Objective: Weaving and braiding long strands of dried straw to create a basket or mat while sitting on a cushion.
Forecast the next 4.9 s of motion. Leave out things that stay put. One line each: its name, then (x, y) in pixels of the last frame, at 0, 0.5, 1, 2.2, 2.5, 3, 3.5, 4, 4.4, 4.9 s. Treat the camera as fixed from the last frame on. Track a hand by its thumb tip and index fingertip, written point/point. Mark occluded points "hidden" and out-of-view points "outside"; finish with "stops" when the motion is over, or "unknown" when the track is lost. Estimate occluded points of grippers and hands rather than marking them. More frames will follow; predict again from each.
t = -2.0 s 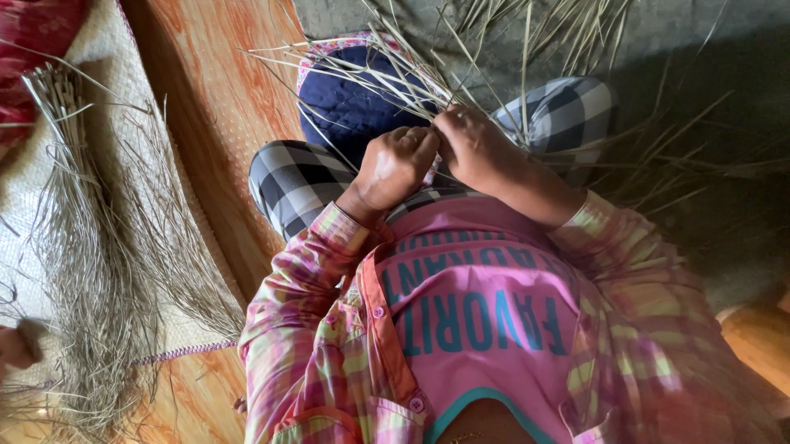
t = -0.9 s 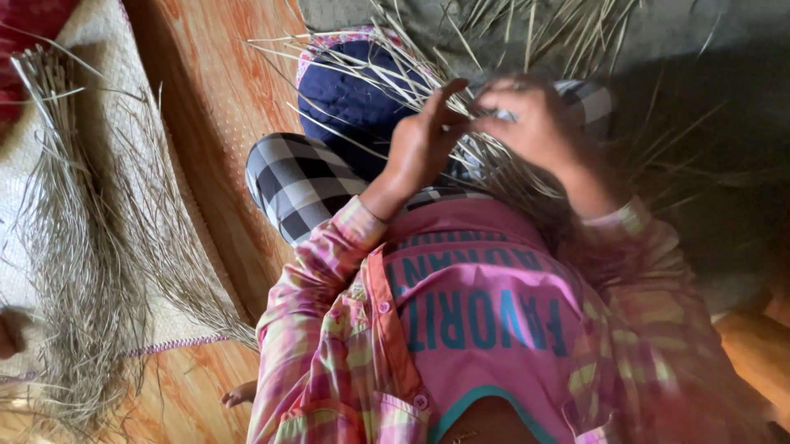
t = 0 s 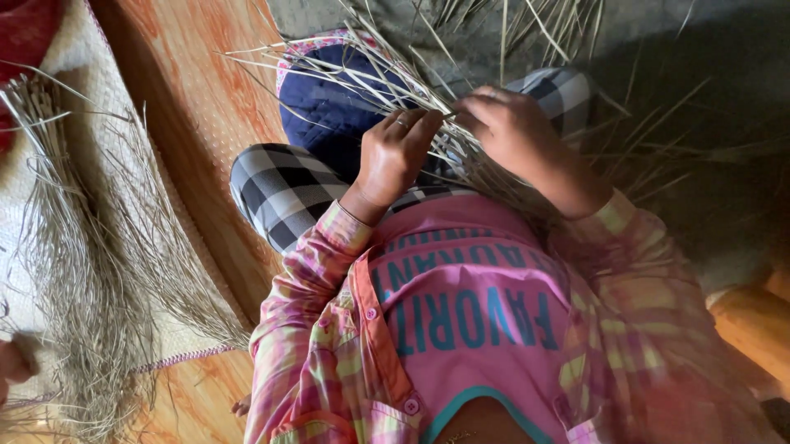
partly woven straw piece with loose ends: (467, 146) (458, 141) (448, 133) (479, 155) (482, 155) (484, 152) (486, 152) (482, 149) (489, 143) (488, 142)
left hand: (431, 123)/(441, 117) (449, 153)/(438, 129) (343, 53)/(354, 50) (223, 121)/(234, 116) (236, 111)/(245, 110) (477, 174)/(471, 164) (481, 163)/(477, 157) (479, 160)/(477, 157) (478, 153)/(483, 150) (480, 158)/(482, 157)
right hand: (456, 116)/(455, 108) (463, 116)/(460, 124) (436, 167)/(437, 161) (491, 152)/(493, 152) (491, 148)/(495, 151) (492, 146)/(496, 143) (496, 143)/(498, 141) (473, 144)/(478, 137) (485, 171)/(497, 173) (497, 171)/(509, 178)

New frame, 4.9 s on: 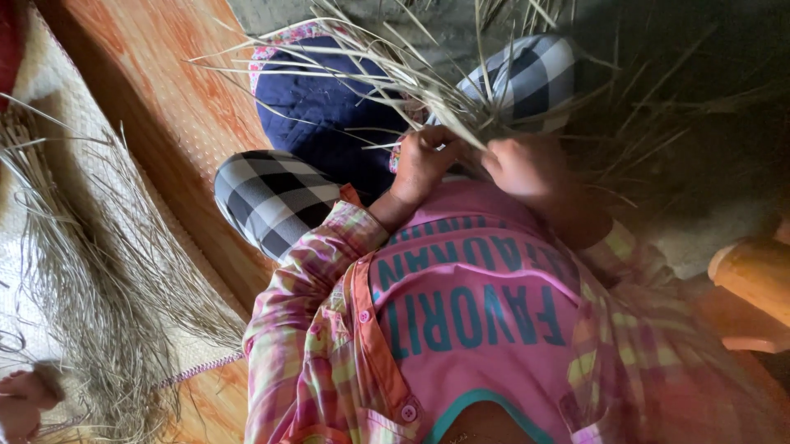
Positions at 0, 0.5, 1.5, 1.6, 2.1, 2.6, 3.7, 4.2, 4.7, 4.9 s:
left hand: (465, 146)/(467, 145) (464, 154)/(459, 150) (468, 146)/(457, 147) (465, 146)/(456, 151) (467, 145)/(464, 147) (474, 141)/(472, 141) (477, 149)/(474, 131) (475, 135)/(475, 135) (479, 154)/(469, 151) (482, 146)/(476, 144)
right hand: (483, 157)/(496, 163) (465, 161)/(479, 161) (487, 148)/(494, 130) (478, 153)/(497, 151) (479, 151)/(489, 137) (472, 128)/(498, 126) (475, 150)/(488, 149) (493, 138)/(497, 137) (645, 81)/(601, 98) (595, 109)/(508, 159)

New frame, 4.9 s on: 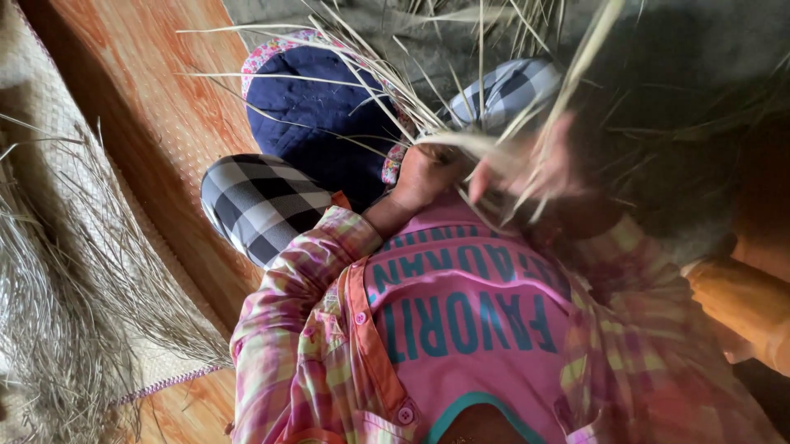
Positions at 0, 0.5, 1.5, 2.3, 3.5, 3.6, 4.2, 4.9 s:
partly woven straw piece with loose ends: (459, 143) (468, 146) (475, 161) (460, 151) (441, 162) (440, 162) (432, 139) (432, 145)
left hand: (471, 158)/(465, 156) (474, 152)/(455, 155) (306, 86)/(342, 120) (431, 101)/(440, 76) (374, 129)/(367, 139) (379, 127)/(370, 140) (356, 114)/(388, 105) (260, 71)/(282, 58)
right hand: (582, 128)/(500, 172) (617, 211)/(571, 179) (588, 52)/(583, 64) (455, 81)/(458, 84) (431, 109)/(417, 103) (431, 114)/(426, 124) (381, 172)/(393, 184) (417, 168)/(392, 171)

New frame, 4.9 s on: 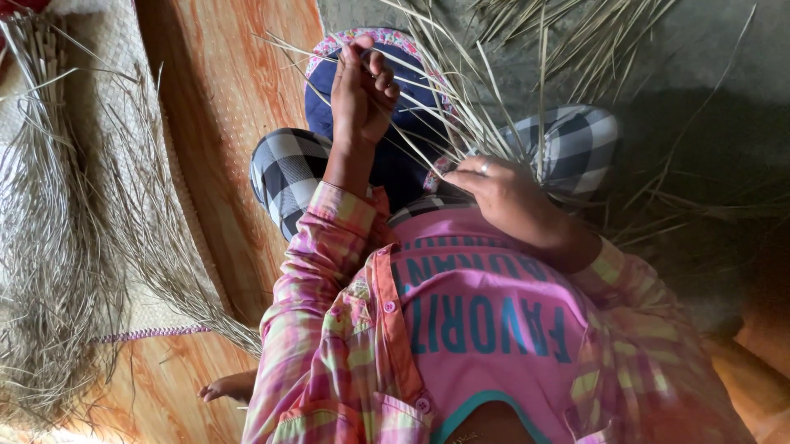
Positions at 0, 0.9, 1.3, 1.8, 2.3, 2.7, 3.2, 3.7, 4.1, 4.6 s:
partly woven straw piece with loose ends: (489, 158) (500, 172) (512, 174) (512, 174) (513, 172) (513, 169) stops
left hand: (346, 48)/(370, 40) (484, 140)/(496, 129) (505, 186)/(506, 184) (504, 185)/(509, 179) (520, 188)/(512, 181) (511, 181)/(506, 182) (514, 182)/(511, 178) (517, 178)/(517, 173) (517, 178)/(516, 174) (510, 186)/(504, 173)
right hand: (471, 176)/(447, 173) (505, 134)/(502, 121) (529, 168)/(529, 171) (528, 179)/(527, 166) (534, 176)/(532, 172) (527, 155)/(533, 154) (516, 192)/(522, 192) (524, 194)/(535, 191) (527, 192)/(529, 188) (530, 179)/(533, 183)

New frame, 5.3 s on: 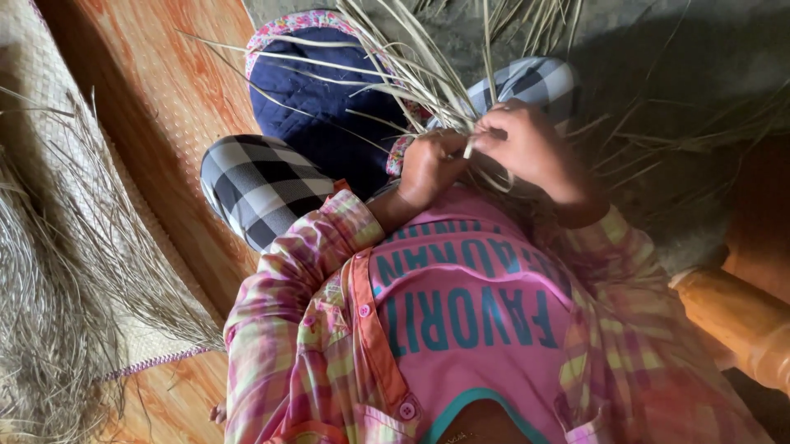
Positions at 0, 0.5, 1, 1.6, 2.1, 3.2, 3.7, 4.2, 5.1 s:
left hand: (476, 155)/(467, 150) (470, 154)/(465, 149) (469, 148)/(468, 139) (477, 154)/(469, 146) (477, 140)/(465, 143) (359, 50)/(370, 47) (428, 109)/(425, 78) (483, 169)/(483, 114) (452, 111)/(457, 100)
right hand: (475, 142)/(486, 143) (480, 173)/(488, 163) (483, 156)/(498, 148) (485, 160)/(505, 156) (484, 157)/(495, 147) (495, 200)/(495, 214) (567, 123)/(568, 123) (602, 4)/outside outside

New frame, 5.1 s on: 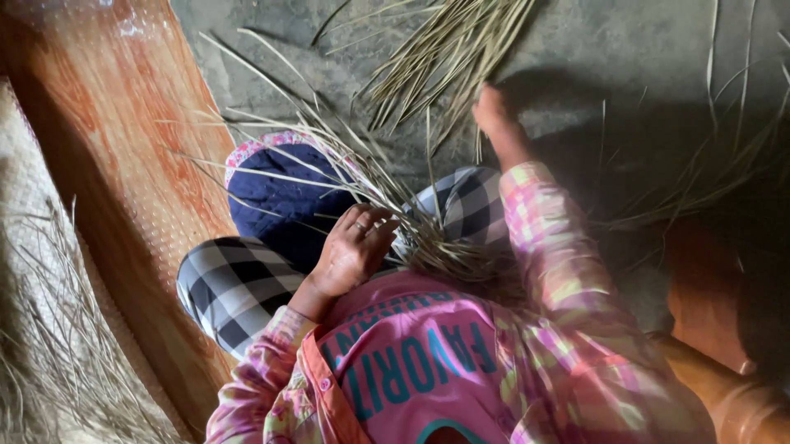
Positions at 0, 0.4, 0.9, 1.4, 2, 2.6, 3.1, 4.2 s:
partly woven straw piece with loose ends: (420, 237) (412, 217) (412, 217) (412, 217) (388, 252) (388, 268) (384, 269) (401, 255)
single dried straw strand: hidden hidden outside (476, 36) (396, 281) (339, 211) (368, 215) hidden
left hand: (393, 235)/(397, 225) (325, 193)/(326, 177) (300, 209)/(306, 197) (313, 199)/(314, 187) (381, 295)/(384, 269) (259, 242)/(258, 251) (340, 237)/(332, 241) (278, 242)/(288, 236)
right hand: (472, 103)/(482, 99) (544, 28)/(539, 37) outside (478, 94)/(484, 106) (405, 285)/(397, 266) (395, 210)/(388, 207) (462, 172)/(456, 163) (448, 193)/(440, 188)

